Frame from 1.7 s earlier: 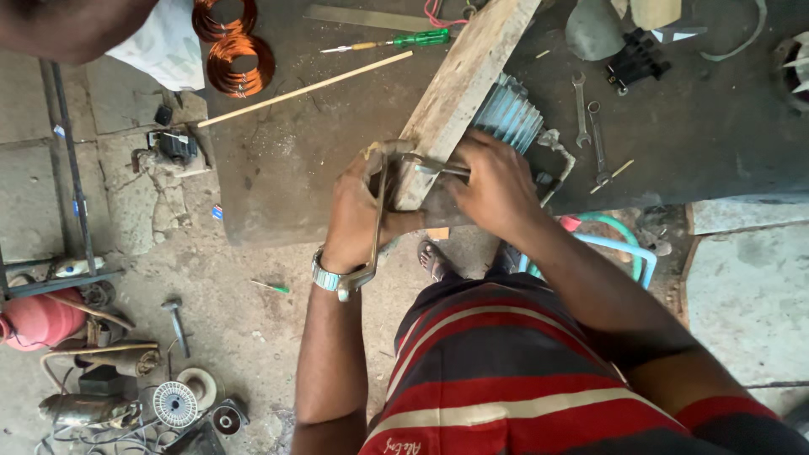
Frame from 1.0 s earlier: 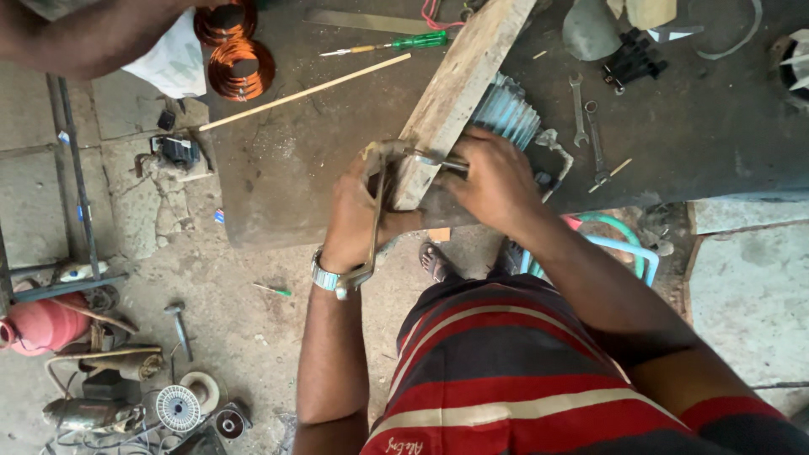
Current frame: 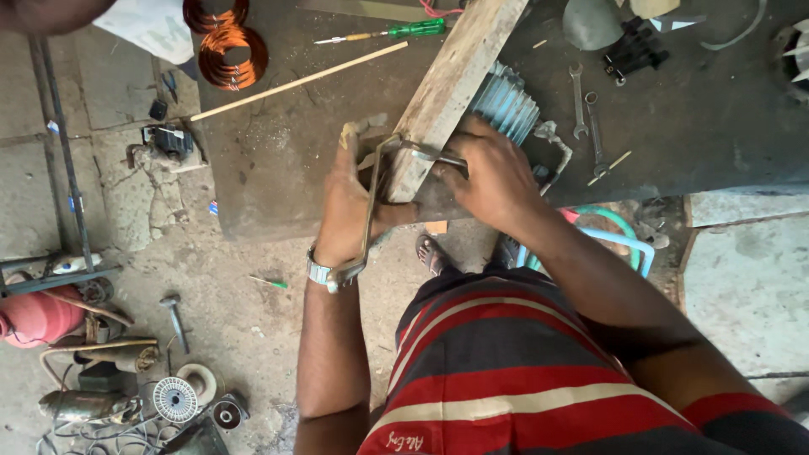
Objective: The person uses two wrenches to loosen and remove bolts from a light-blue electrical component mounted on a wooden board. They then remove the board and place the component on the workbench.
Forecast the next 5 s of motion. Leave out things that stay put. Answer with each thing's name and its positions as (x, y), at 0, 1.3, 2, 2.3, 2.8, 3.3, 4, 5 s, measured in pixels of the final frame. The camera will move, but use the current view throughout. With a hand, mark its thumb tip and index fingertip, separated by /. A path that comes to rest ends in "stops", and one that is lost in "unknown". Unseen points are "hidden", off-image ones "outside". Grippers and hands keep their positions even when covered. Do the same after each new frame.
light-blue motor mounted on a wooden board: (475, 95) (469, 111) (473, 111) (471, 113) (470, 115) (464, 116) (458, 107) (455, 107)
long offset ring wrench: (369, 212) (359, 212) (359, 212) (355, 209) (344, 203) (351, 214) (361, 219) (342, 206)
large open-ended wrench: (440, 155) (490, 205) (457, 190) (470, 171) (470, 166) (486, 151) (448, 145) (406, 172)
left hand: (421, 210)/(383, 123) (407, 216)/(398, 147) (403, 212)/(399, 146) (400, 210)/(393, 145) (394, 209)/(380, 137) (399, 211)/(393, 150) (381, 196)/(385, 139) (372, 199)/(377, 134)
right hand: (440, 175)/(442, 148) (519, 233)/(482, 178) (495, 216)/(450, 164) (505, 195)/(455, 149) (509, 193)/(467, 154) (515, 174)/(469, 143) (489, 168)/(472, 143) (411, 177)/(416, 153)

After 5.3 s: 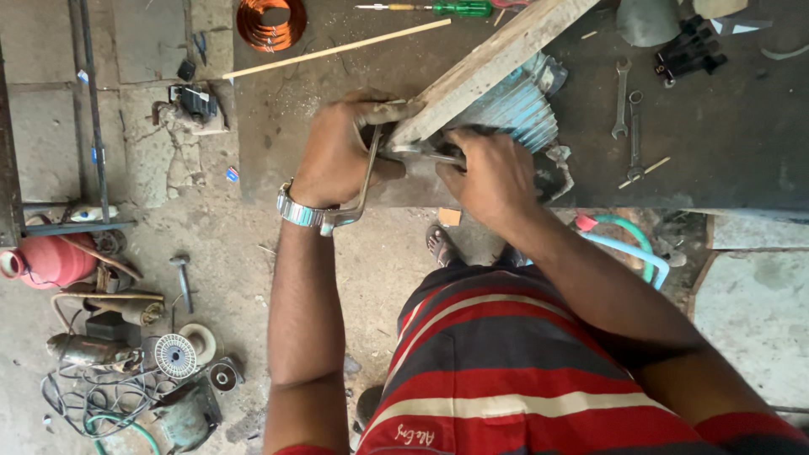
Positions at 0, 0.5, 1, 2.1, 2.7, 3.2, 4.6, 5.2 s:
light-blue motor mounted on a wooden board: (496, 91) (495, 88) (497, 89) (505, 88) (507, 84) (499, 87) (468, 133) (450, 112)
long offset ring wrench: (367, 179) (368, 178) (368, 174) (367, 178) (378, 176) (364, 158) (386, 111) hidden
large open-ended wrench: (436, 153) (439, 145) (438, 144) (433, 145) (444, 142) (438, 143) (466, 97) (487, 91)
left hand: (398, 175)/(413, 105) (397, 176)/(410, 107) (398, 177)/(411, 107) (397, 178)/(413, 108) (402, 177)/(410, 112) (382, 171)/(401, 108) (416, 123)/(428, 68) (426, 115)/(427, 72)
right hand: (440, 167)/(449, 139) (437, 155)/(446, 135) (437, 156)/(447, 128) (435, 156)/(445, 131) (442, 157)/(449, 136) (443, 158)/(446, 125) (457, 117)/(469, 101) (445, 101)/(463, 79)

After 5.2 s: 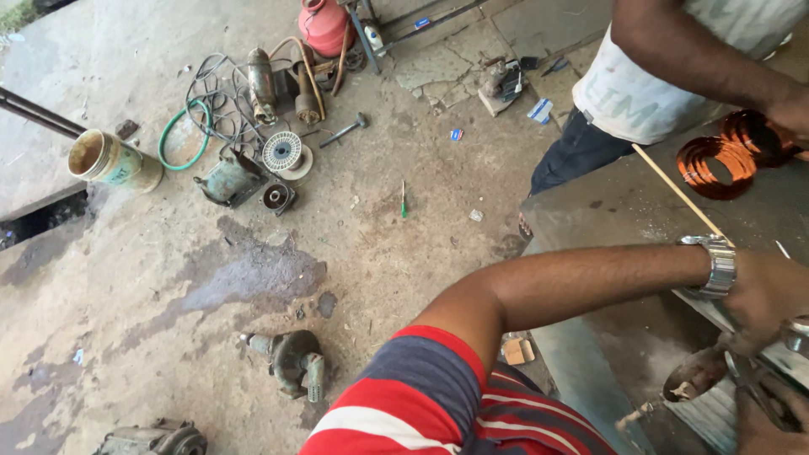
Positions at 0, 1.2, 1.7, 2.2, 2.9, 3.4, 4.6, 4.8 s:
light-blue motor mounted on a wooden board: (733, 373) outside outside outside (783, 422) (796, 428) (719, 399) (709, 393)
long offset ring wrench: hidden (713, 333) (708, 323) (711, 376) (650, 336) (661, 341) outside outside
large open-ended wrench: (765, 398) (717, 391) (710, 385) (728, 406) outside outside outside outside
left hand: (743, 363)/(790, 350) (703, 343)/(762, 343) (692, 355)/(769, 345) (724, 368)/(784, 376) (687, 337)/(744, 332) (709, 366)/(753, 338) (583, 429)/(589, 422) (592, 430)/(604, 435)
right hand: (724, 354)/(756, 366) (708, 378)/(736, 379) (714, 386)/(730, 376) (721, 408)/(751, 394) outside outside outside outside

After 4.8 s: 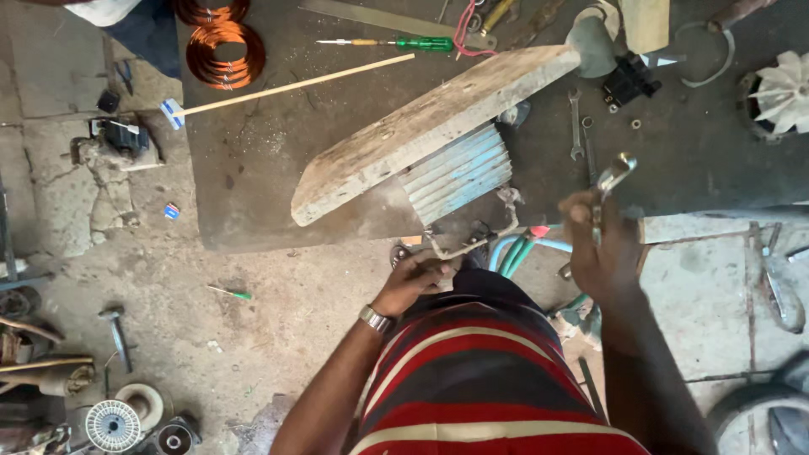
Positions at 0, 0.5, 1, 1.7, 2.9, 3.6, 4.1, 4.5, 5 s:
light-blue motor mounted on a wooden board: (442, 154) (439, 133) (410, 117) (386, 145) (509, 151) (509, 165) (451, 182) (437, 186) (465, 160)
long offset ring wrench: (597, 217) (622, 72) (397, 32) (476, 110) (576, 136) (649, 152) (532, 283) (444, 281) (519, 180)
large open-ended wrench: (609, 215) (528, 93) (498, 81) (459, 66) (526, 138) (593, 173) (556, 149) (558, 114) (618, 122)
left hand: (447, 265)/(456, 252) (436, 238)/(448, 245) (384, 229)/(404, 251) (292, 264)/(308, 295) (414, 164)/(436, 187) (475, 190)/(485, 171) (493, 207)/(502, 208) (360, 235)/(347, 223) (399, 201)/(388, 194)
right hand: (574, 206)/(569, 207) (494, 97)/(498, 32) (378, 67)/(400, 29) (424, 76)/(456, 50) (486, 130)/(523, 155) (549, 166)/(542, 166) (500, 173)/(481, 163) (500, 141)/(500, 137) (558, 119)/(551, 129)

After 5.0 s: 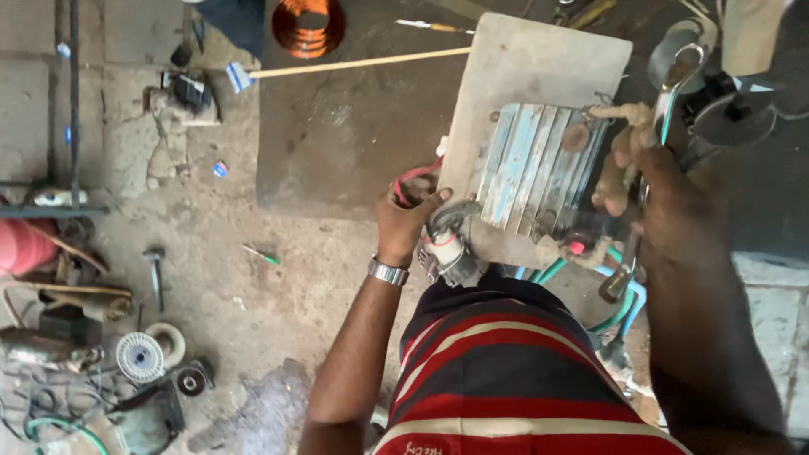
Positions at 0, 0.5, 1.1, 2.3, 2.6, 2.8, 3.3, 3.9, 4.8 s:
light-blue motor mounted on a wooden board: (533, 158) (573, 173) (552, 149) (577, 166) (577, 166) (559, 150) (557, 159) (566, 156) (579, 160)
long offset ring wrench: (651, 171) (748, 209) (653, 177) (760, 176) (777, 183) stops
large open-ended wrench: (708, 142) (808, 212) (680, 182) outside outside (746, 157) (661, 138) (609, 185) (674, 141)
left hand: (448, 191)/(438, 183) (483, 197)/(476, 174) (470, 171)/(447, 162) (410, 183)/(381, 212) (531, 185)/(510, 125) (542, 171)/(529, 82) (526, 170)/(541, 89) (532, 168)/(554, 85) (529, 172)/(551, 93)
right hand: (641, 131)/(629, 139) (715, 200)/(703, 204) (640, 167)/(627, 187) outside/(807, 115) outside (784, 148)/(759, 150) (691, 130)/(669, 140) (603, 175)/(590, 181) (692, 126)/(664, 124)

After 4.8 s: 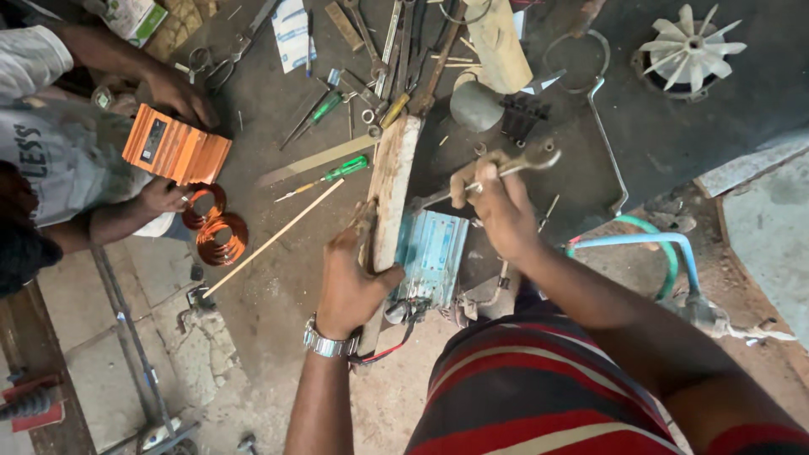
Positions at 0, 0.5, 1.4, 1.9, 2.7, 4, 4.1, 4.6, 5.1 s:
light-blue motor mounted on a wooden board: (415, 246) (415, 244) (410, 250) (409, 241) (417, 247) (396, 251) (396, 251) (396, 251) (396, 258)
long offset ring wrench: (608, 145) (608, 145) (608, 145) (608, 145) (603, 139) (460, 231) (449, 237) (328, 231) (345, 254)
large open-ended wrench: (487, 179) (480, 167) (474, 228) (440, 303) (636, 177) (499, 255) (493, 256) (554, 209) (539, 226)
left hand: (398, 268)/(375, 205) (398, 272)/(377, 206) (399, 271)/(372, 205) (400, 267)/(374, 203) (404, 260)/(372, 198) (470, 278)/(472, 248) (463, 281)/(459, 253) (351, 228)/(349, 217) (365, 235)/(365, 232)
right hand: (487, 164)/(472, 172) (451, 169)/(442, 184) (435, 226)/(434, 228) (414, 276)/(417, 265) (598, 157)/(619, 156) (477, 292)/(468, 272) (471, 288)/(466, 273) (522, 226)/(524, 240) (511, 238)/(517, 249)

